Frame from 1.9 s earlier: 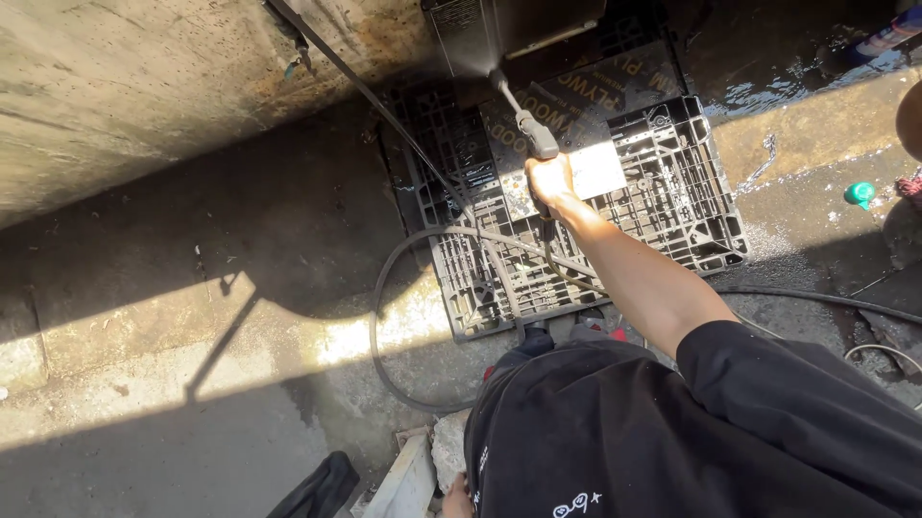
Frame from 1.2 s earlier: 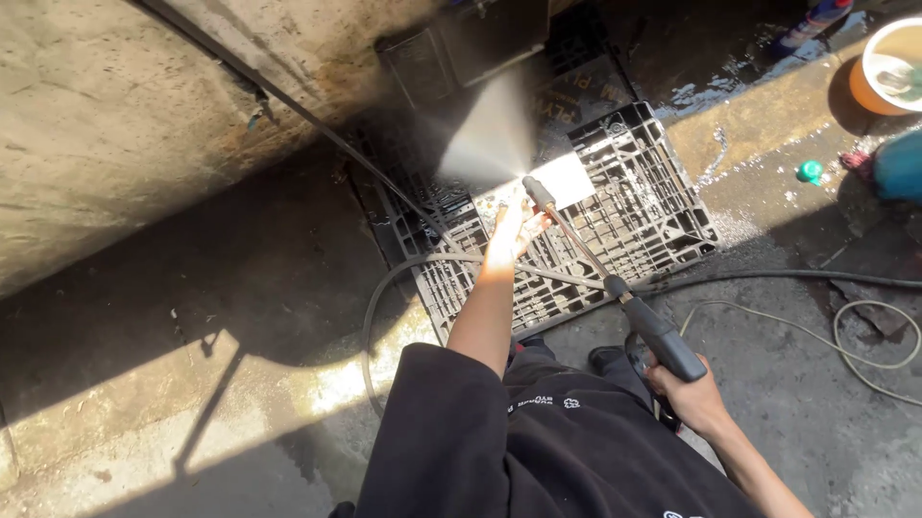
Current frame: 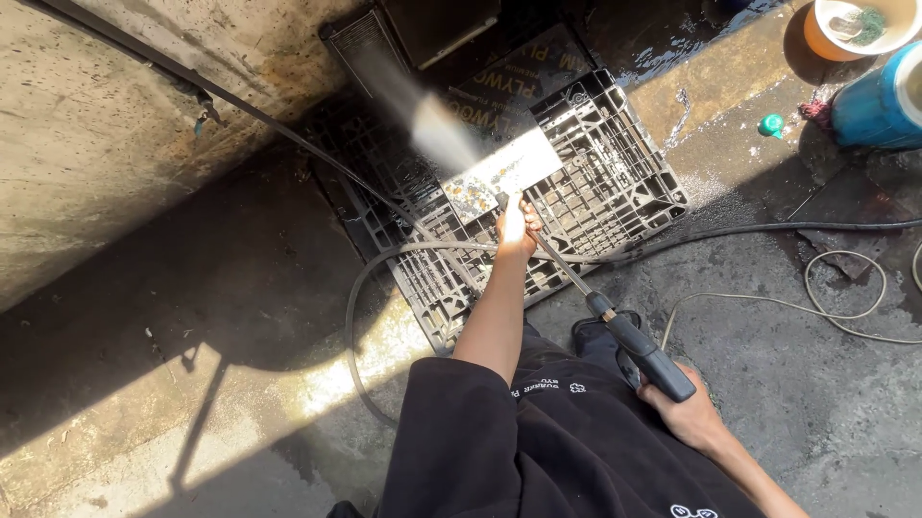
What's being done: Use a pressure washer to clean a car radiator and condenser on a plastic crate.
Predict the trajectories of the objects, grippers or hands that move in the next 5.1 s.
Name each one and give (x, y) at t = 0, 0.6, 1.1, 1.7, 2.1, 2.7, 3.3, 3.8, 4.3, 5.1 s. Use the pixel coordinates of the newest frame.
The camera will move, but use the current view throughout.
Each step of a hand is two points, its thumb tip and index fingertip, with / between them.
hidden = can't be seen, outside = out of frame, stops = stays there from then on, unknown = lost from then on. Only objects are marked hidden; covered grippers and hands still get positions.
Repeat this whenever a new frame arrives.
pressure washer spray gun: (602, 308) (573, 306) (579, 301) (569, 302) (567, 304) (569, 305) (545, 286) (547, 290) (550, 288) (567, 276)
left hand: (517, 190)/(520, 203) (488, 194)/(509, 212) (488, 185)/(511, 200) (478, 188)/(500, 203) (476, 191)/(501, 208) (479, 195)/(505, 211) (436, 339)/(441, 350) (453, 303)/(457, 308) (452, 309)/(456, 313) (452, 312)/(457, 315)
right hand: (641, 394)/(644, 389) (635, 385)/(634, 361) (643, 381)/(636, 348) (625, 373)/(627, 350) (621, 374)/(628, 352) (626, 373)/(626, 348) (603, 346)/(597, 320) (595, 349)/(596, 329) (597, 344)/(597, 329) (601, 351)/(603, 325)

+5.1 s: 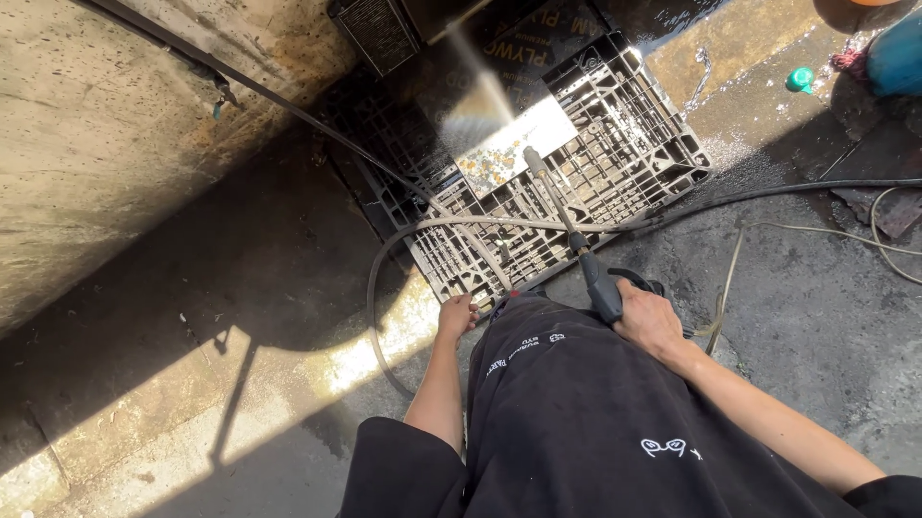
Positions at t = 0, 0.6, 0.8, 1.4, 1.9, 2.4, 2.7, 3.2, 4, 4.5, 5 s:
pressure washer spray gun: (581, 246) (618, 221) (605, 231) (638, 228) (623, 247) (630, 215) (590, 246) (584, 252) (612, 256) (623, 255) (628, 254)
left hand: (469, 293)/(473, 297) (471, 295)/(476, 300) (472, 294)/(476, 300) (474, 288)/(479, 292) (523, 298)/(499, 320) unknown
right hand: (618, 319)/(620, 294) (645, 297)/(650, 272) (649, 301)/(650, 280) (665, 307)/(667, 281) (655, 327)/(658, 305) (667, 282)/(667, 262) (639, 292)/(631, 278) (623, 301)/(617, 282) (658, 316)/(645, 288) (650, 307)/(646, 289) (652, 307)/(651, 289)

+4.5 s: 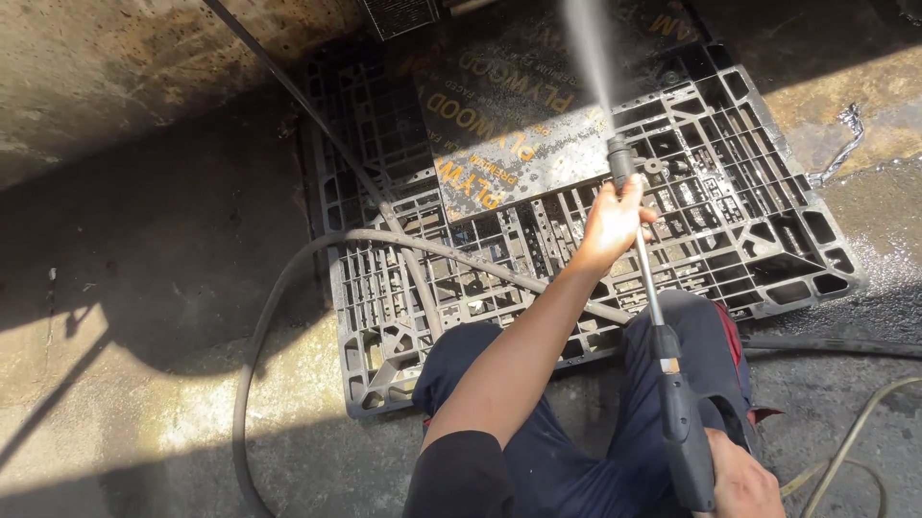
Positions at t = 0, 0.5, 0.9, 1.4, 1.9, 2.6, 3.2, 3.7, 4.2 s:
pressure washer spray gun: (667, 351) (678, 351) (654, 342) (691, 344) (648, 342) (680, 343) (663, 351) (657, 374) (664, 382)
left hand: (635, 176)/(636, 190) (640, 177)/(644, 188) (603, 174)/(606, 188) (659, 168)/(661, 184) (594, 166)/(599, 188) (636, 170)/(640, 184) (605, 158)/(622, 174) (610, 158)/(611, 174) (626, 165)/(626, 182)
right hand: (697, 467)/(697, 430) (701, 470)/(708, 434) (694, 459)/(696, 418) (714, 476)/(723, 428) (694, 461)/(695, 420) (712, 469)/(718, 432) (700, 474)/(697, 433) (717, 481)/(704, 452) (698, 482)/(706, 466)

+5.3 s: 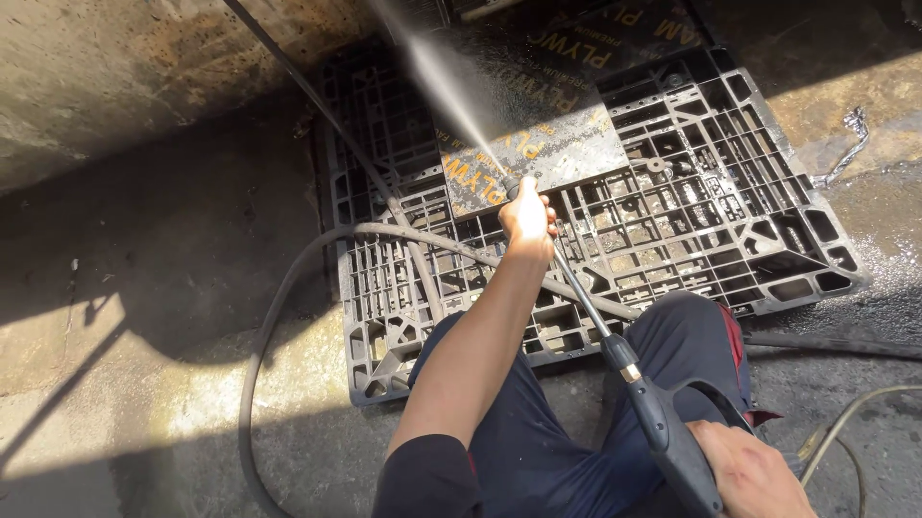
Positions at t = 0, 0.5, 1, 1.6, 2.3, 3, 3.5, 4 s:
pressure washer spray gun: (624, 360) (625, 373) (621, 381) (628, 385) (624, 378) (618, 371) (622, 368) (610, 361)
left hand: (532, 176)/(543, 198) (548, 176)/(551, 195) (555, 182)/(560, 204) (551, 195)/(554, 209) (552, 189)/(554, 202) (542, 181)/(541, 191) (543, 181)/(538, 189) (528, 174)/(525, 183)
right hand: (699, 470)/(685, 428) (689, 472)/(680, 445) (672, 476)/(673, 459) (665, 437)/(661, 436) unknown

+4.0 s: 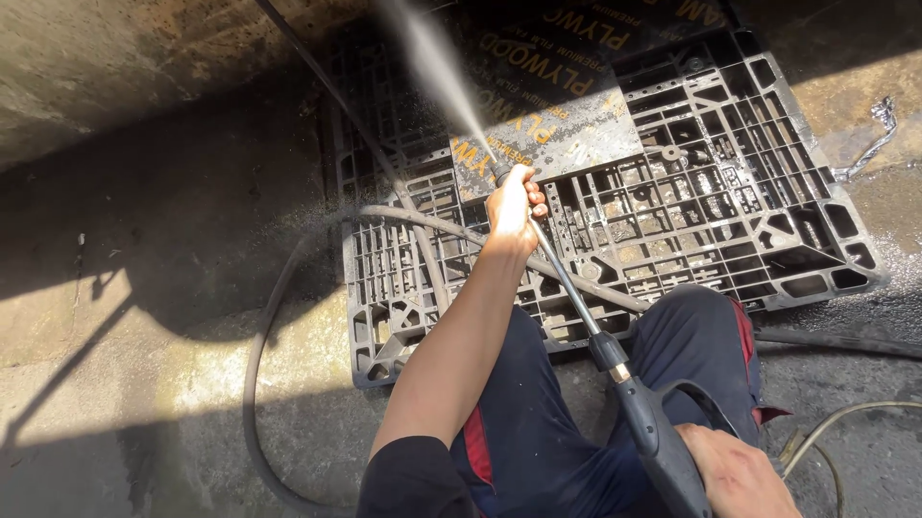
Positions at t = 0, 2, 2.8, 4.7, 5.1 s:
pressure washer spray gun: (612, 358) (596, 189) (566, 185) stops
left hand: (532, 168)/(529, 177) (542, 95)/(562, 87) (506, 94)/(531, 87) (492, 92)/(514, 87) (502, 92)/(525, 91)

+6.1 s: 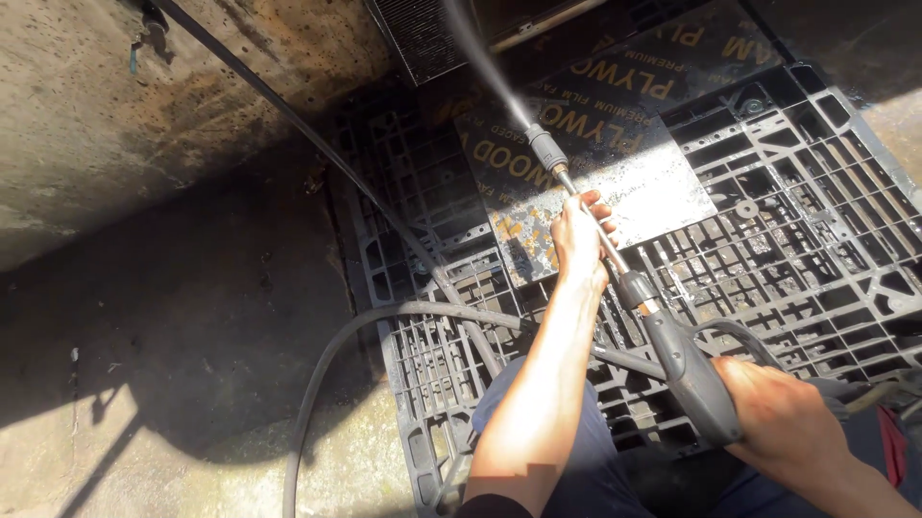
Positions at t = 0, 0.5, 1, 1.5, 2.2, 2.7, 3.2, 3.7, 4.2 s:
pressure washer spray gun: (640, 294) (646, 321) (652, 332) (638, 327) (651, 329) (634, 337) (646, 335) (651, 333) (636, 338)
left hand: (578, 198)/(597, 197) (590, 225)/(596, 228) (588, 237)/(600, 242) (584, 245)/(587, 246) (609, 249)/(611, 251) (601, 251)/(602, 262) (604, 249)/(607, 262) (613, 253)/(617, 259) (611, 249)/(601, 268)
right hand: (706, 415)/(711, 371) (735, 448)/(727, 408) (746, 466)/(742, 426) (731, 456)/(723, 410) (739, 461)/(733, 418) (722, 456)/(714, 419) (735, 458)/(729, 419) (736, 460)/(728, 421) (729, 453)/(724, 420)

